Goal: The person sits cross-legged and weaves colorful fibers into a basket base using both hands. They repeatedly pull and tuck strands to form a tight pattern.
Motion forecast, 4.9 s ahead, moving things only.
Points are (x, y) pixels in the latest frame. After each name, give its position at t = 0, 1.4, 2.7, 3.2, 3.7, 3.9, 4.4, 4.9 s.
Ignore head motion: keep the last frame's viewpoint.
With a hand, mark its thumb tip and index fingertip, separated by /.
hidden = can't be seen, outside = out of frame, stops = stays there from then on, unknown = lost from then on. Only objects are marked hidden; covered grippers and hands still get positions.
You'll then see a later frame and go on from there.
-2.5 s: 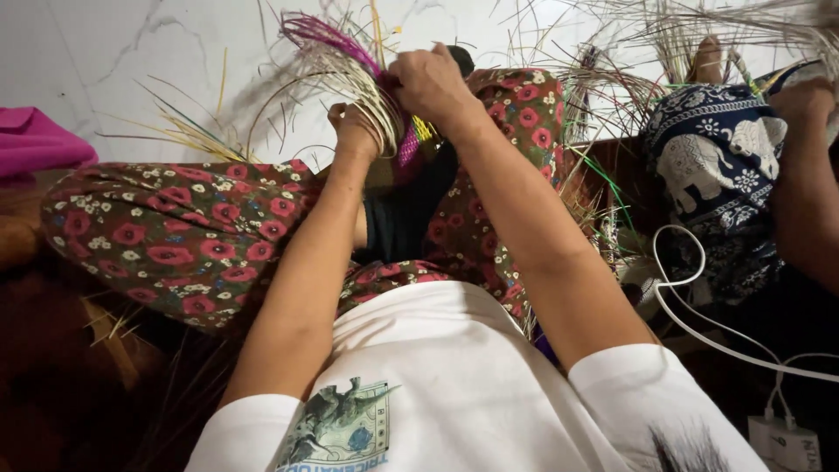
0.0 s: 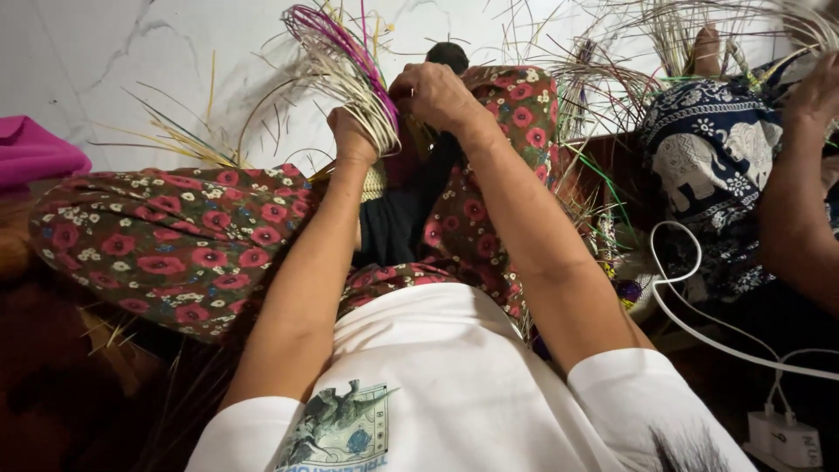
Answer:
woven basket base with colorful fibers: (393, 147) (385, 154) (374, 173) (377, 170) (383, 164) (391, 173) (379, 165) (382, 157)
left hand: (367, 131)/(370, 133) (367, 108)/(366, 112) (280, 12)/(299, 12) unknown
right hand: (398, 99)/(389, 95) (365, 137)/(382, 105) (334, 163)/(337, 153) (507, 284)/(497, 255) (530, 306)/(549, 323) (551, 333)/(530, 310) (387, 111)/(399, 118) (396, 119)/(385, 101)

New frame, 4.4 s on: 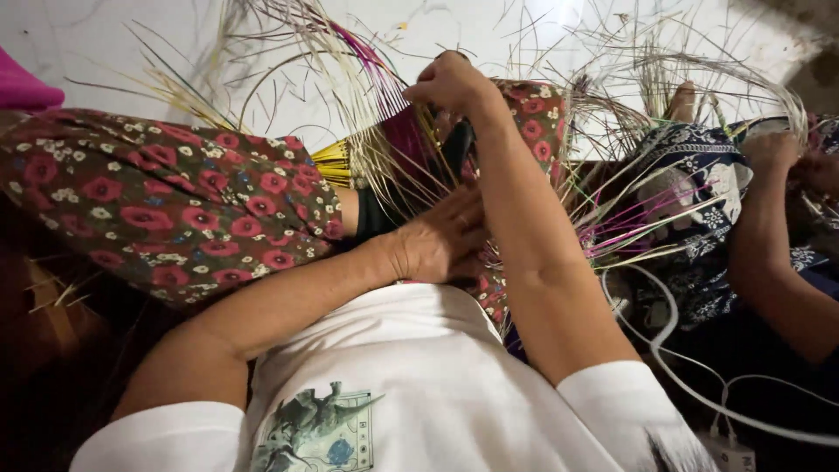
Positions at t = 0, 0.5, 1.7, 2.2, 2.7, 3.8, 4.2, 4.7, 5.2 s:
woven basket base with colorful fibers: (391, 147) (391, 142) (386, 140) (414, 137) (394, 135) (416, 130) (393, 135) (402, 140) (406, 133)
left hand: (490, 268)/(499, 232) (403, 176)/(400, 172) (464, 193)/(463, 141) (415, 98)/(432, 93) (426, 77)/(413, 86) (515, 44)/(515, 53) (443, 64)/(397, 104) (421, 89)/(400, 94) (501, 30)/(470, 53)
right hand: (405, 95)/(415, 105) (411, 106)/(402, 86) unknown

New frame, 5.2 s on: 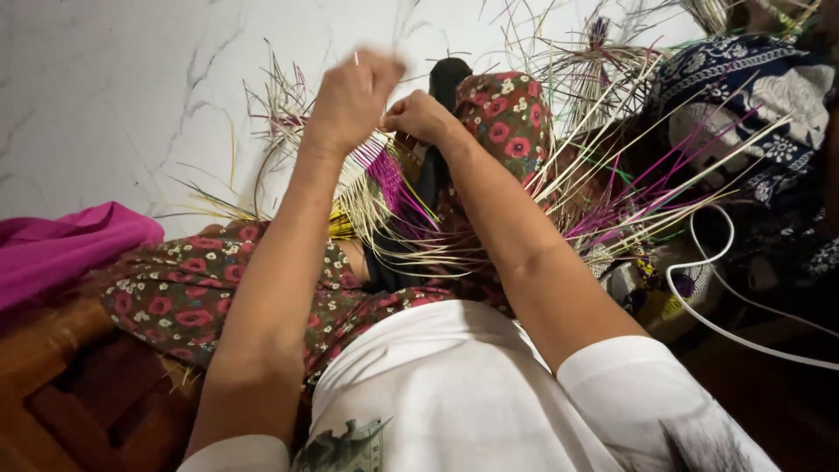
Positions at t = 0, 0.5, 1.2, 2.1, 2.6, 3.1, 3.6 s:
left hand: (403, 65)/(389, 94) (377, 111)/(363, 118) (408, 77)/(403, 94) (304, 115)/(320, 106) (358, 126)/(349, 124) (350, 181)/(349, 193) (330, 198)/(324, 214)
right hand: (385, 125)/(395, 131) (387, 134)/(387, 139) (394, 124)/(404, 131) (381, 129)/(381, 136) (383, 144)/(385, 148) (381, 151)/(371, 139) (375, 126)/(378, 130)

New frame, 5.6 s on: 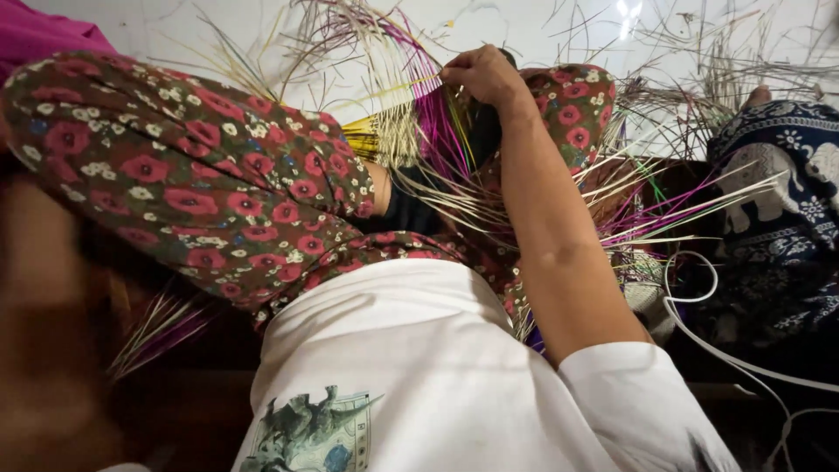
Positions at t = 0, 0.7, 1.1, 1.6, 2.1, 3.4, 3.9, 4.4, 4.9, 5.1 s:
woven basket base with colorful fibers: (414, 121) (412, 126) (389, 142) (400, 125) (397, 120) (394, 129) stops
left hand: (69, 192)/(81, 165) (211, 96)/(225, 74) (381, 119)/(381, 118) (365, 113)/(358, 118) (365, 112)/(366, 116) (351, 102)/(358, 102) (359, 108)/(359, 109) (353, 106)/(355, 109) (366, 94)/(365, 102) (365, 109)/(364, 112)
right hand: (442, 72)/(445, 74) (450, 90)/(447, 86) (406, 147)/(386, 127) (435, 3)/(436, 4) (413, 92)/(404, 83) (380, 97)/(382, 97) (377, 84)/(386, 89) (385, 88)/(388, 89) (385, 98)/(388, 98) (388, 94)/(399, 91)

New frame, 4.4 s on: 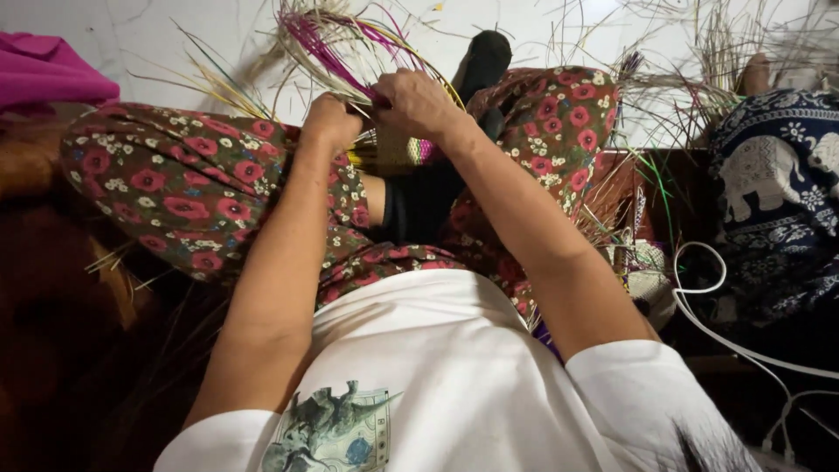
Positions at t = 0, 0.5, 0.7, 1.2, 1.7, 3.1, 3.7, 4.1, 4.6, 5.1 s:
left hand: (349, 121)/(351, 123) (362, 109)/(361, 115) (361, 123)/(360, 124) (360, 116)/(356, 120) (367, 117)/(368, 118) (364, 115)/(366, 117) (370, 104)/(371, 104) (349, 104)/(363, 95) (369, 130)/(375, 130) (376, 125)/(380, 127)
right hand: (383, 104)/(386, 105) (383, 113)/(385, 113) (385, 109)/(396, 105) (389, 114)/(394, 110) (381, 118)/(392, 118) (392, 104)/(403, 112) (394, 113)/(406, 109) (386, 79)/(383, 82) (397, 96)/(405, 100) (400, 91)/(410, 98)

